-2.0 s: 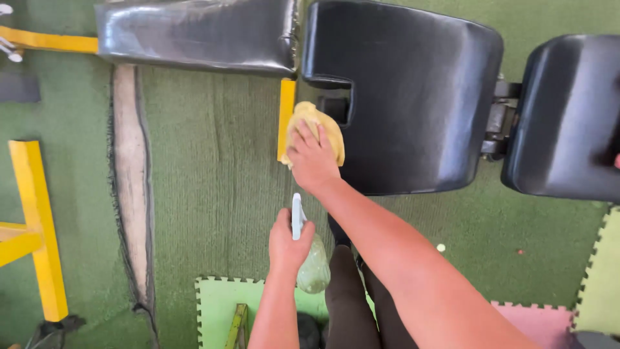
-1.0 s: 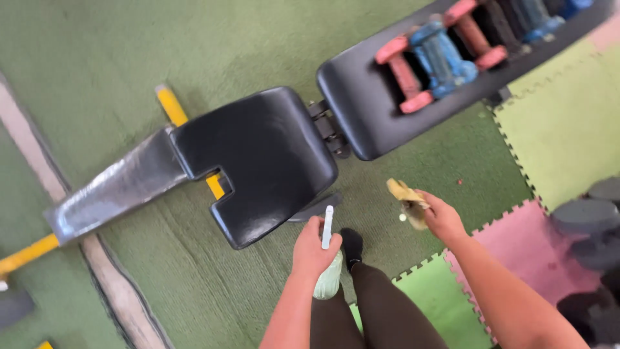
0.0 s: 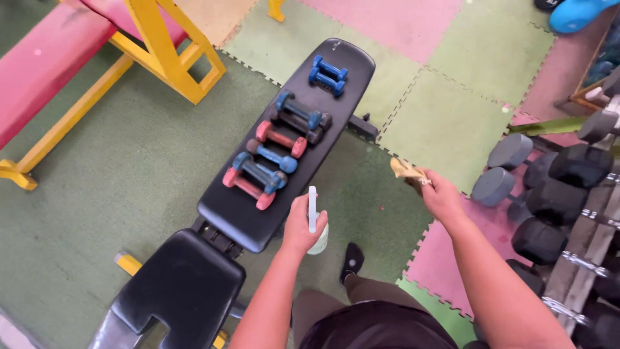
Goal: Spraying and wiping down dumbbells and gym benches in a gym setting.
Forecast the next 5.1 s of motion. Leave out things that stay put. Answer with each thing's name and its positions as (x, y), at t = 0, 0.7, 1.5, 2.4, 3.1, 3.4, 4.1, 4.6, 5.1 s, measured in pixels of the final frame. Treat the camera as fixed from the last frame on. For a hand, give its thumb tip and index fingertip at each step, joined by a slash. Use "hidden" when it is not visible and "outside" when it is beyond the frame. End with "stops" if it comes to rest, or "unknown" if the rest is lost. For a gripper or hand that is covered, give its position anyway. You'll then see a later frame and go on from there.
yellow cleaning cloth: (409, 174) (400, 125) (389, 55) (353, 34) (349, 94) (349, 91) (355, 44) (330, 41) (357, 44)
pale green spray bottle: (316, 231) (341, 121) (322, 65) (321, 85) stops
left hand: (324, 214)/(313, 197) (349, 101)/(338, 104) (327, 65)/(315, 56) (362, 65)/(350, 71) (349, 120)/(339, 129) (359, 87)/(350, 91) (372, 43)/(362, 46) (346, 38)/(330, 47) (378, 35)/(361, 38)
right hand: (423, 181)/(418, 169) (407, 113)/(401, 109) (389, 41)/(383, 45) (367, 33)/(360, 34) (362, 98)/(350, 101) (365, 93)/(355, 94) (377, 61)/(363, 56) (337, 64)/(323, 58) (370, 53)/(362, 45)

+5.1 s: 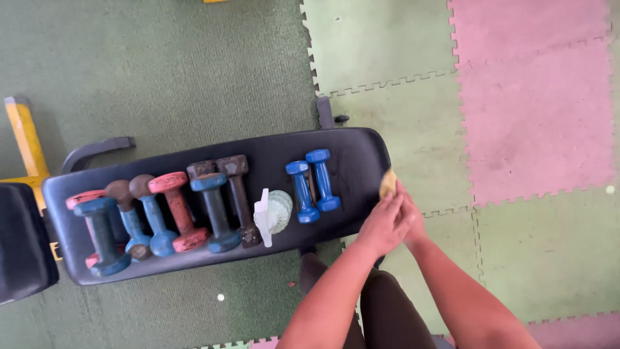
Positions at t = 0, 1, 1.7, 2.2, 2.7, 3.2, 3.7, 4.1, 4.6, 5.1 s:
yellow cleaning cloth: (388, 184) (356, 185) (526, 261) outside outside outside hidden hidden hidden hidden
small bright blue dumbbell: (302, 192) (312, 189) (450, 228) outside outside outside hidden hidden hidden hidden
small bright blue dumbbell: (324, 180) (330, 180) (507, 248) outside outside outside hidden hidden hidden hidden
left hand: (410, 219)/(396, 190) (315, 185)/(301, 177) (463, 216)/(452, 198) outside outside outside unknown
right hand: (394, 205)/(398, 183) (323, 190)/(337, 183) (511, 266)/(513, 250) outside outside outside unknown

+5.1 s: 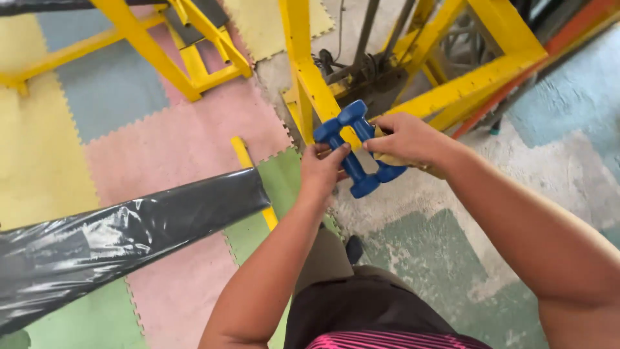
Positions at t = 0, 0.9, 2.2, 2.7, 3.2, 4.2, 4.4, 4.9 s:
yellow cleaning cloth: (389, 152) (331, 68) (341, 38) (340, 38) (351, 30) (287, 260) outside outside
small bright blue dumbbell: (346, 159) (338, 88) (334, 73) (335, 70) (333, 73) (356, 132) hidden hidden
small bright blue dumbbell: (372, 141) (330, 76) (320, 65) (318, 64) (322, 63) (322, 63) hidden hidden
left hand: (345, 145)/(332, 145) (329, 98)/(325, 113) (323, 98)/(314, 115) (321, 91)/(308, 110) (327, 90)/(315, 103) (295, 261)/(277, 268) outside outside
right hand: (366, 146)/(363, 144) (338, 77)/(320, 68) (339, 41)/(332, 30) (340, 46)/(335, 33) (355, 39)/(350, 29) (291, 264)/(273, 265) (275, 343)/outside outside

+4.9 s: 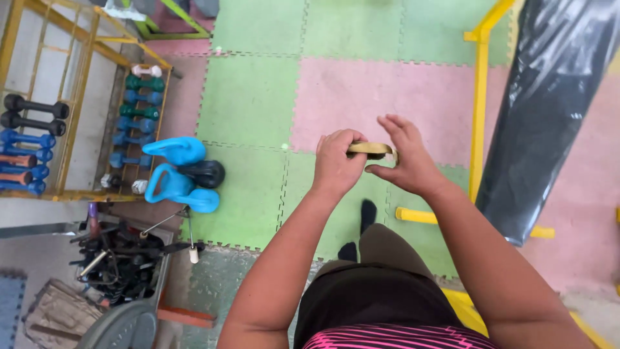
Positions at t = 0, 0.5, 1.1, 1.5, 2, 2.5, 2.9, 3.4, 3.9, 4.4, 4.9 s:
yellow cleaning cloth: (370, 150) (302, 66) (184, 87) (102, 108) (67, 92) (68, 87) (83, 109) (77, 107) (89, 67) (129, 60) (220, 73)
small black dumbbell: (33, 124) (33, 124) (33, 124) (33, 124) (33, 124) (33, 124) (31, 122) (45, 121) (46, 84) (87, 54) (198, 26)
small black dumbbell: (37, 107) (37, 107) (37, 107) (37, 107) (37, 107) (37, 107) (50, 108) (47, 103) (58, 66) (101, 38) (220, 35)
left hand: (362, 150)/(361, 144) (294, 76)/(286, 69) (176, 97)/(171, 98) (94, 124)/(93, 126) (66, 137)/(66, 140) (53, 109)/(50, 120) (50, 114)/(38, 132) (57, 119)/(50, 129) (61, 81)/(60, 90) (102, 56)/(99, 57) (207, 37)/(213, 30)
right hand: (372, 169)/(381, 120) (319, 60)/(309, 51) (180, 66)/(184, 67) (89, 82)/(101, 88) (60, 74)/(52, 68) (39, 88)/(45, 86) (58, 113)/(63, 104) (52, 111)/(62, 103) (64, 74)/(76, 69) (102, 47)/(124, 49) (215, 35)/(235, 51)

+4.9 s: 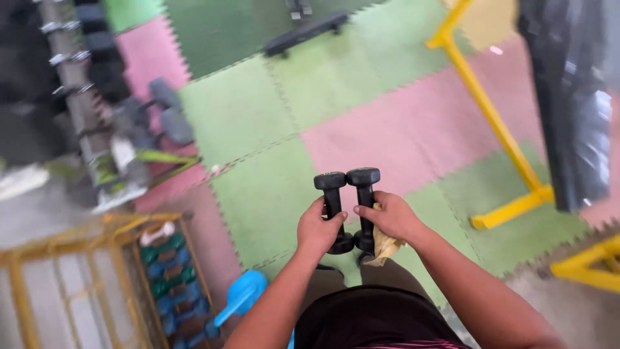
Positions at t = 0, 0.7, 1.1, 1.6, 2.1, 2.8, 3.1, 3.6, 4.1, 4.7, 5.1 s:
yellow cleaning cloth: (385, 245) (534, 255) (534, 243) (535, 237) (501, 221) (455, 215) (446, 212) (447, 210) (522, 200) (539, 148) (474, 81)
small black dumbbell: (334, 211) (517, 199) (541, 193) (532, 196) (500, 190) (455, 193) (452, 191) (456, 185) stops
small black dumbbell: (365, 208) (542, 222) (554, 220) (550, 217) (515, 206) (467, 204) (460, 202) (470, 197) (464, 195) stops
left hand: (344, 215)/(332, 200) (532, 205)/(520, 188) (553, 200)/(545, 187) (542, 203)/(534, 192) (509, 194)/(499, 187) (459, 197)/(455, 190) (454, 195)/(452, 188) (451, 197)/(455, 182) (484, 191)/(493, 169) (489, 162)/(481, 128) (435, 99)/(420, 68)
right hand: (357, 210)/(369, 208) (538, 214)/(537, 229) (553, 213)/(547, 231) (550, 211)/(544, 227) (513, 201)/(509, 214) (464, 200)/(465, 209) (456, 199)/(457, 207) (458, 202)/(467, 199) (498, 189)/(504, 170) (508, 152)/(493, 128) (452, 81)/(430, 66)

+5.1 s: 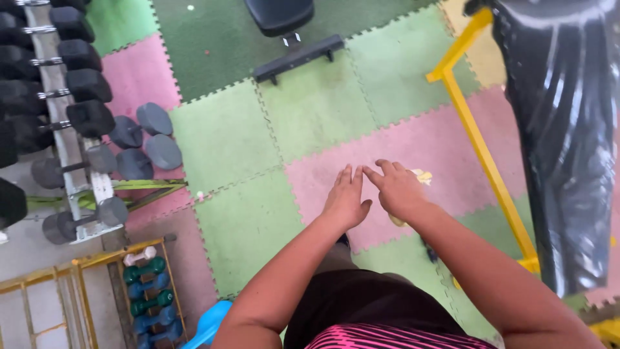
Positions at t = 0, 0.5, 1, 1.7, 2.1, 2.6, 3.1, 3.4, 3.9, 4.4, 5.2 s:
yellow cleaning cloth: (410, 194) (361, 114) (340, 18) outside outside outside outside outside outside outside outside
left hand: (369, 204)/(358, 166) (333, 122)/(312, 89) (315, 31)/(290, 3) outside outside outside outside outside outside outside outside
right hand: (387, 189)/(366, 168) (346, 106)/(318, 87) (325, 9)/outside outside outside outside outside outside outside outside outside

